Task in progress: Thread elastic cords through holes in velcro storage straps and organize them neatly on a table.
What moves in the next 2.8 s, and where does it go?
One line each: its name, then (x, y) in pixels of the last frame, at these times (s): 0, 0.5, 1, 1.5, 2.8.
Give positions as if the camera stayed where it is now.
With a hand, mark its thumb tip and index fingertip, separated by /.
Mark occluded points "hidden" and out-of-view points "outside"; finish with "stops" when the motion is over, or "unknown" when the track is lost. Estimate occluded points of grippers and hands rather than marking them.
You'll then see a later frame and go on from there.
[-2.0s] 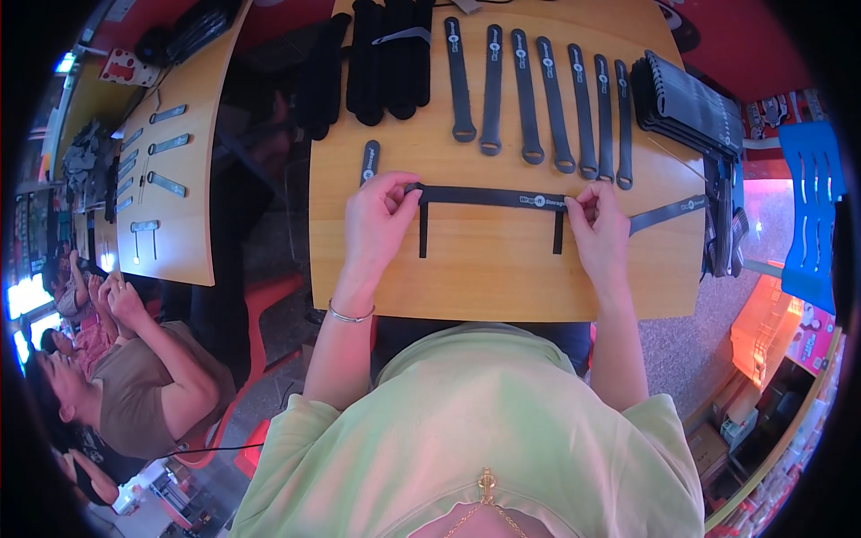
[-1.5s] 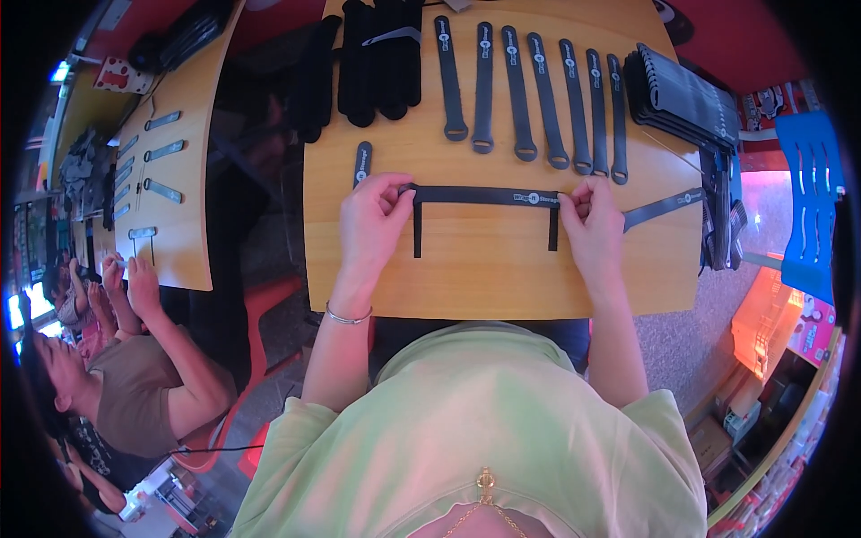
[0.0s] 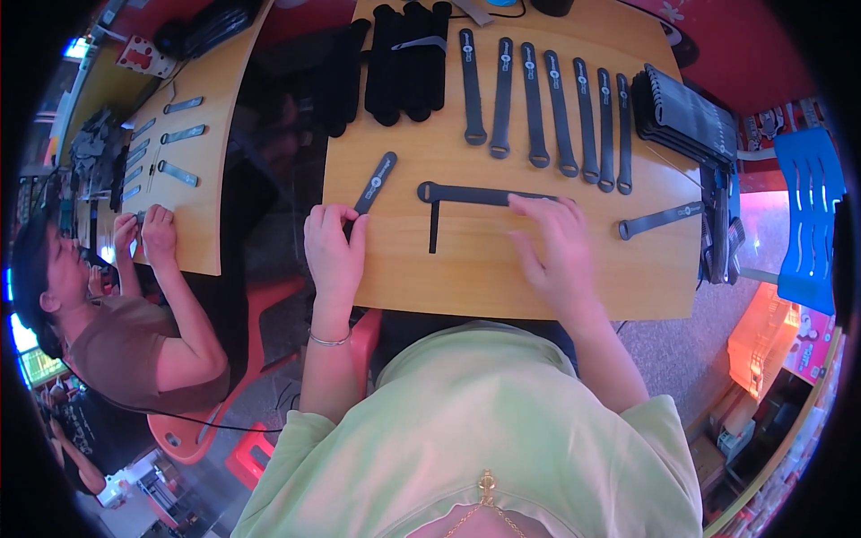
gray velcro strap with white logo: (371, 190) (458, 243) (486, 226) (497, 210) (499, 204)
left hand: (366, 217)/(351, 209) (419, 243)/(420, 233) (429, 230)/(437, 220) (420, 203)/(426, 191) (424, 193)/(420, 191)
right hand: (520, 231)/(523, 197) (486, 252)/(493, 204) (577, 231)/(570, 217) (585, 217)/(582, 201) (580, 208)/(585, 203)

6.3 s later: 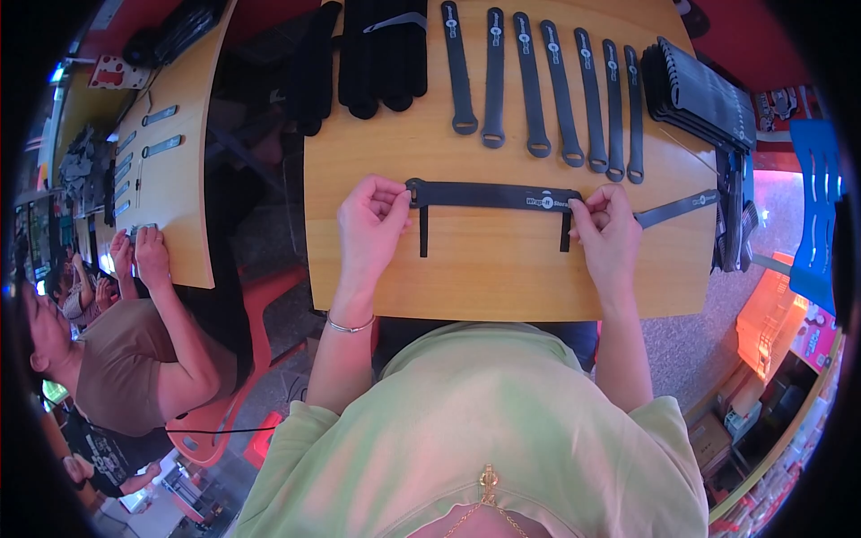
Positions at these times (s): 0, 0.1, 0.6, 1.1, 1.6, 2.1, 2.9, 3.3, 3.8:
gray velcro strap with white logo: (674, 208) (674, 208) (674, 208) (674, 208) (674, 208) (685, 207) (550, 275) (494, 232) (492, 217)
left hand: (409, 192)/(405, 191) (409, 192)/(405, 191) (408, 192)/(405, 190) (409, 192)/(405, 191) (408, 195)/(403, 192) (407, 196)/(398, 189) (546, 285)/(552, 263) (421, 225)/(423, 208) (405, 212)/(407, 199)

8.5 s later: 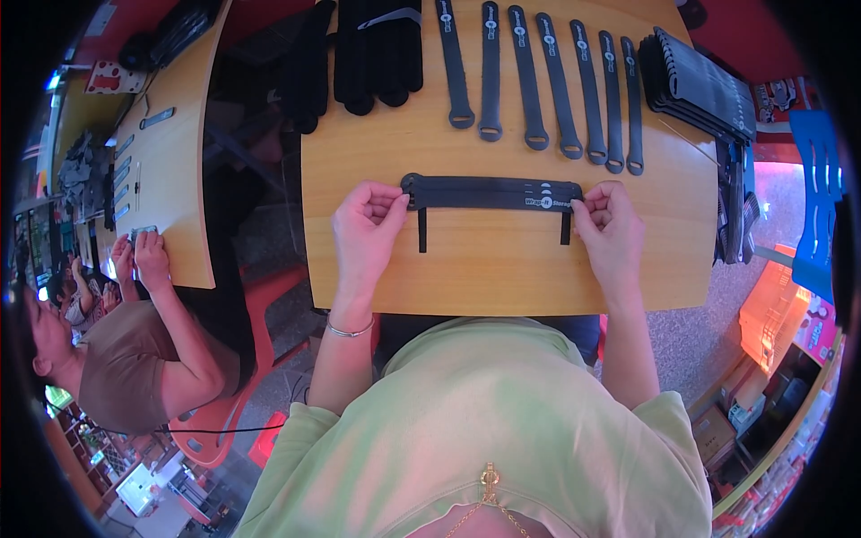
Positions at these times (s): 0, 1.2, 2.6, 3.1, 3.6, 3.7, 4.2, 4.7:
gray velcro strap with white logo: (455, 61) (455, 61) (450, 60) (458, 61) (452, 60) (453, 68) (487, 210) (486, 216)
left hand: (407, 195)/(402, 193) (470, 245)/(447, 181) (462, 138)/(466, 119) (465, 134)/(467, 116) (456, 128)/(441, 100) (449, 113)/(426, 82) (413, 225)/(431, 211) (404, 220)/(412, 201)
right hand: (579, 201)/(592, 196) (521, 253)/(535, 186) (502, 51)/(497, 35) (446, 10)/outside outside outside (590, 199)/(585, 187) (583, 221)/(580, 209)

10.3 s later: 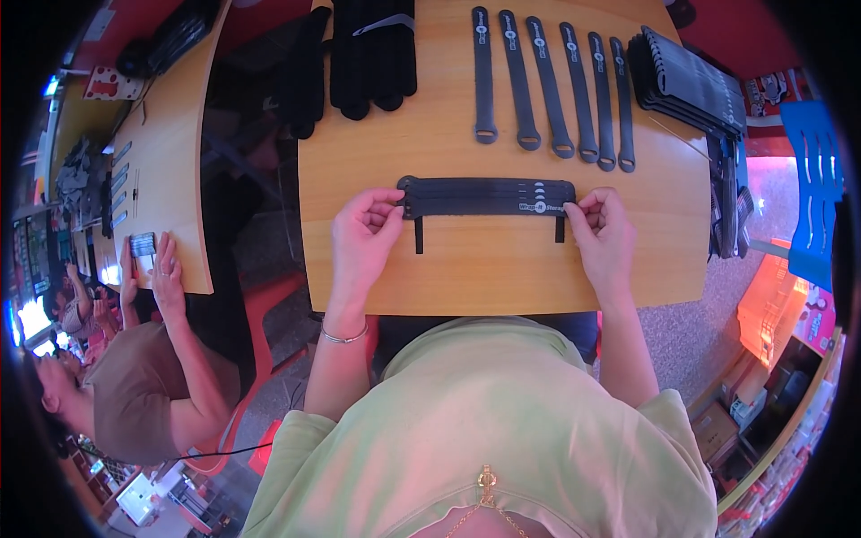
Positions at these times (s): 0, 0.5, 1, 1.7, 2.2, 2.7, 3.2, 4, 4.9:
left hand: (404, 209)/(403, 194) (403, 209)/(403, 194) (403, 210)/(403, 195) (404, 209)/(403, 192) (402, 209)/(404, 192) (408, 217)/(405, 191) (490, 254)/(482, 197) (485, 121)/(481, 96) (466, 135)/(468, 126)

